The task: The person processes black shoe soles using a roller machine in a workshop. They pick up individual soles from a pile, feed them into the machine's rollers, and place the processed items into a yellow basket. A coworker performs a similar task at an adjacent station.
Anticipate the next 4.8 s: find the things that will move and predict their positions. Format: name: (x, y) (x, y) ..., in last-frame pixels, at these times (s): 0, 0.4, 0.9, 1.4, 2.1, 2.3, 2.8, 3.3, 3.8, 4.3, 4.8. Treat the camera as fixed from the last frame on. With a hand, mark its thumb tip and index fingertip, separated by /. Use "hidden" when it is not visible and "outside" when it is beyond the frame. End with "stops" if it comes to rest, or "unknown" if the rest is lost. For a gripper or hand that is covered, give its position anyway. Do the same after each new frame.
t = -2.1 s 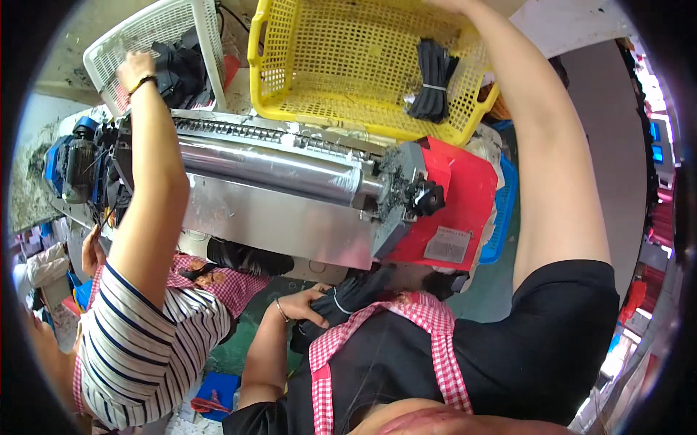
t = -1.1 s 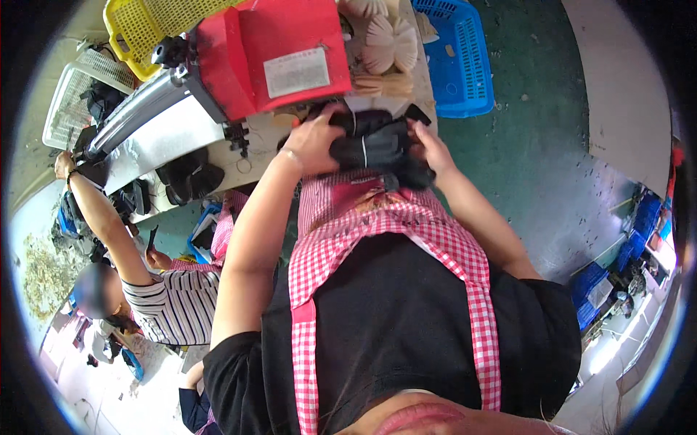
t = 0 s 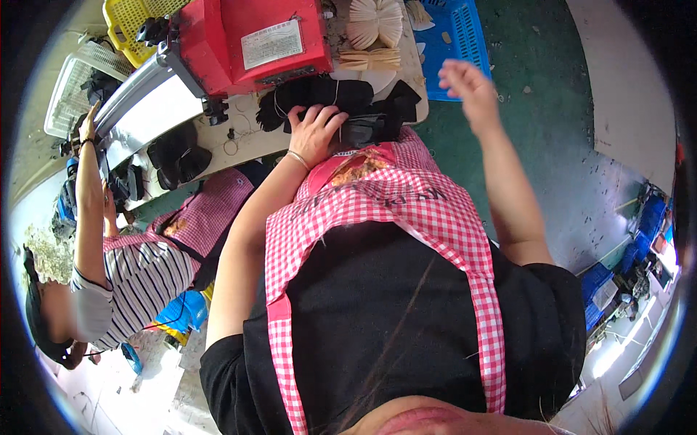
stack of black scalloped sole pieces: (277, 109) (277, 109) (282, 100) (283, 120) (276, 114) (280, 112) (282, 116) stops
banded bundle of long black soles: (362, 128) (376, 55) (443, 84) stops
banded bundle of black soles: (333, 95) (374, 108) (351, 106) (361, 99) (347, 110) (305, 123) hidden hidden hidden (388, 111) (388, 111)
left hand: (335, 137)/(345, 113) (348, 88)/(356, 45) (278, 114)/(276, 95) (288, 139)/(264, 110) (289, 138)/(259, 107) (294, 138)/(264, 107) (265, 153)/(256, 133) (187, 98)/(182, 85) (194, 76)/(191, 65) (179, 40)/(180, 31) outside
right hand: (451, 72)/(445, 65) (401, 109)/(397, 105) (374, 107)/(377, 95) (381, 119)/(382, 91) (385, 121)/(386, 102) (328, 118)/(316, 108) (137, 65)/(133, 44) (160, 51)/(174, 20) outside unknown

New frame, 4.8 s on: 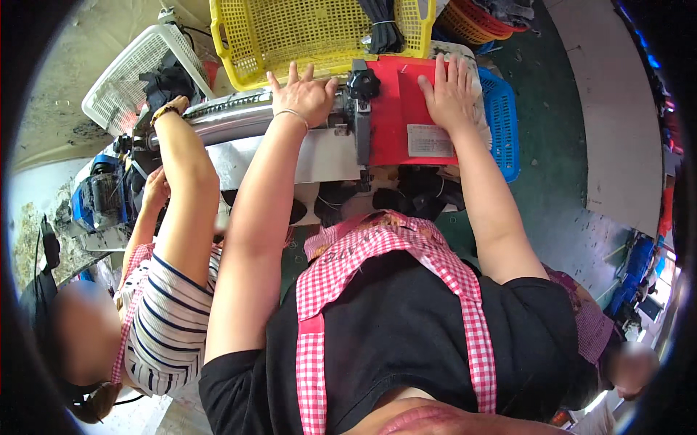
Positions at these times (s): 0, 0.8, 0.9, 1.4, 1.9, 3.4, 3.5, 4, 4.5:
left hand: (332, 81)/(323, 77) (263, 67)/(239, 53) (273, 79)/(270, 49) (318, 251)/(299, 209) (318, 277)/(312, 277) (393, 240)/(388, 234) (388, 243)/(384, 236) (334, 275)/(334, 237) (302, 197)/(293, 181)
right hand: (419, 75)/(441, 52) (452, 142)/(421, 98) (439, 187)/(373, 111) (283, 234)/(258, 218) (324, 297)/(313, 307) (343, 36)/(370, 8) (342, 38)/(363, 14) (339, 295)/(307, 279) (339, 260)/(330, 237)

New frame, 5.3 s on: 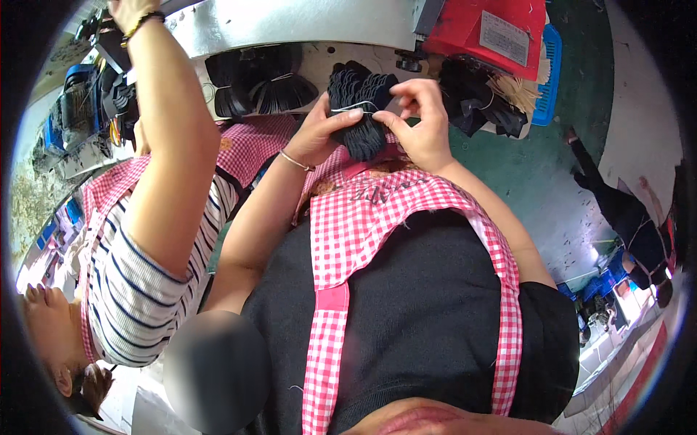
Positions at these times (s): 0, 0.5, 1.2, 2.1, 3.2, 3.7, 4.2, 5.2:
stack of black scalloped sole pieces: (360, 109) (347, 127) (353, 132) (368, 142) (359, 92) (363, 92) (355, 96) (369, 100)
left hand: (355, 105)/(357, 91) (319, 113)/(357, 114) (336, 104)/(372, 119) (367, 158)/(372, 144) (346, 89)/(337, 63) (341, 85)/(339, 63) (327, 84)/(348, 85) (366, 108)/(347, 87)
right hand: (379, 114)/(390, 88) (385, 136)/(379, 129) (371, 144)/(376, 142) (403, 114)/(361, 120) (361, 95)/(380, 82) (383, 92)/(391, 99) (385, 111)/(362, 87) (425, 143)/(422, 141)

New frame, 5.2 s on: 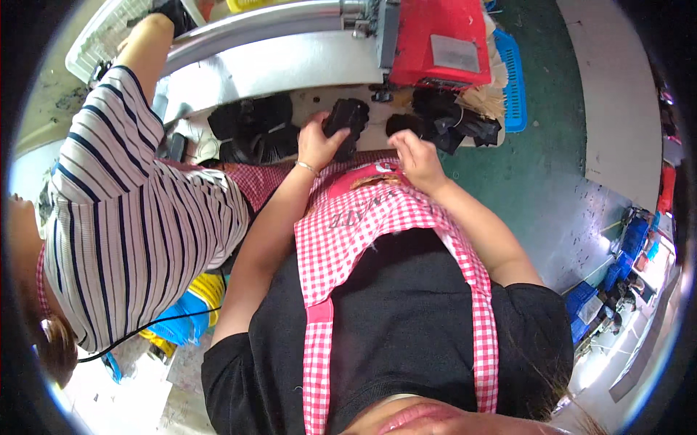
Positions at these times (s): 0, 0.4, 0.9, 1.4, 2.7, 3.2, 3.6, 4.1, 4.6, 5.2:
stack of black scalloped sole pieces: (346, 125) (345, 115) (343, 126) (328, 151) (326, 150) (335, 134) (346, 116) (338, 104) (344, 95) (348, 99)
single black scalloped sole piece: hidden hidden hidden hidden hidden hidden hidden hidden (332, 58) (324, 9)
left hand: (345, 131)/(327, 118) (354, 141)/(320, 108) (354, 141)/(321, 116) (336, 159)/(317, 134) (191, 27)/(180, 13) (331, 121)/(322, 88) (341, 109)/(323, 87) (333, 99)/(322, 115) (337, 86)/(321, 104) (337, 94)/(327, 85)
right hand: (395, 141)/(393, 141) (363, 129)/(367, 112) (357, 122)/(349, 107) (337, 148)/(337, 139) (337, 162)/(325, 142) (323, 82)/(318, 57) (336, 75)/(326, 61) outside (324, 15)/(325, 19) outside

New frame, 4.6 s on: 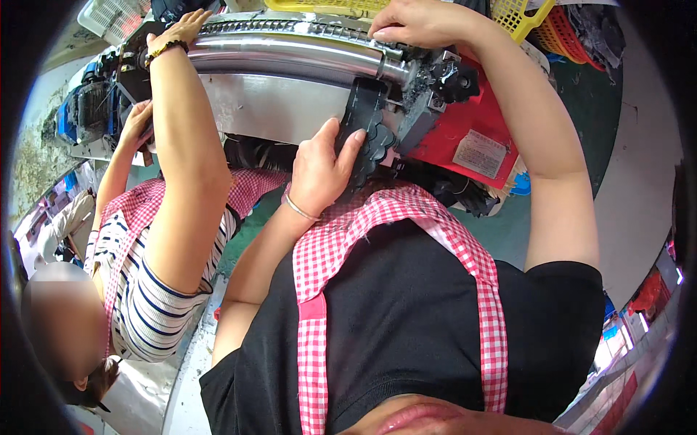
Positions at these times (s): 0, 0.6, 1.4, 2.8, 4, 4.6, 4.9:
stack of black scalloped sole pieces: (364, 144) (366, 152) (360, 147) (367, 145) (365, 136) (354, 177) (377, 171)
single black scalloped sole piece: (367, 96) (381, 27) hidden hidden hidden hidden hidden
left hand: (360, 133)/(339, 141) (356, 146)/(351, 125) (352, 148)/(339, 150) (363, 117)/(363, 123) (354, 118)/(347, 136) (357, 177)/(348, 174) (375, 170)/(359, 165)
right hand: (377, 40)/(377, 37) (384, 6)/outside outside (377, 41)/(377, 39) (376, 53)/(377, 48) outside outside

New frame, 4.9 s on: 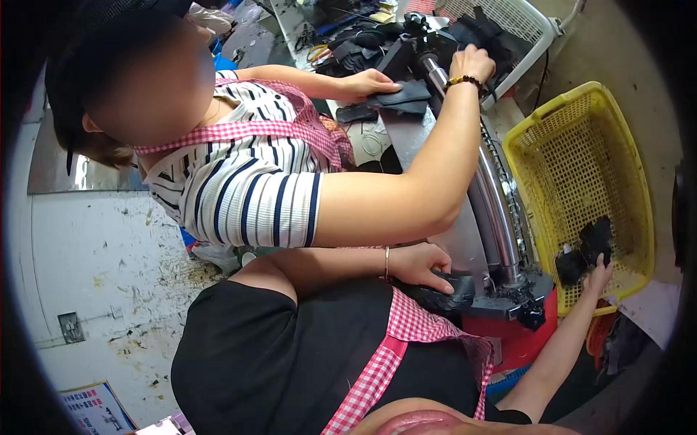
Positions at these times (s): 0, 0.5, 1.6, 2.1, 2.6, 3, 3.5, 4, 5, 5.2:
stack of black scalloped sole pieces: (444, 294) (437, 290) (444, 292) (440, 290) (446, 277) (450, 277) (462, 278) (456, 272) (457, 278) (453, 273)
banded bundle of narrow black strips: (573, 264) (565, 217) (537, 177) (537, 177) (537, 177) hidden hidden hidden hidden hidden
small stack of black sole pieces: (596, 237) (583, 213) (579, 248) (572, 258) (572, 258) (572, 258) hidden hidden hidden hidden
single black scalloped sole piece: hidden hidden hidden hidden hidden hidden (487, 255) (548, 223) hidden hidden
single black scalloped sole piece: hidden hidden hidden hidden hidden hidden hidden hidden (492, 252) (538, 225)
left hand: (447, 293)/(437, 278) (435, 291)/(431, 284) (440, 293)/(436, 286) (433, 293)/(433, 289) (441, 274)/(460, 258) (448, 269)/(435, 262) (472, 263)/(455, 259) (454, 257)/(439, 257) (468, 267)/(463, 264) (450, 266)/(449, 267)
right hand: (603, 250)/(607, 248) (591, 216)/(590, 208) (581, 246)/(582, 245) (576, 221)/(577, 215) (601, 234)/(602, 241) (618, 334)/(627, 331) (518, 236)/(520, 231) (558, 219)/(557, 218) (522, 239)/(528, 236) (557, 216)/(561, 210)

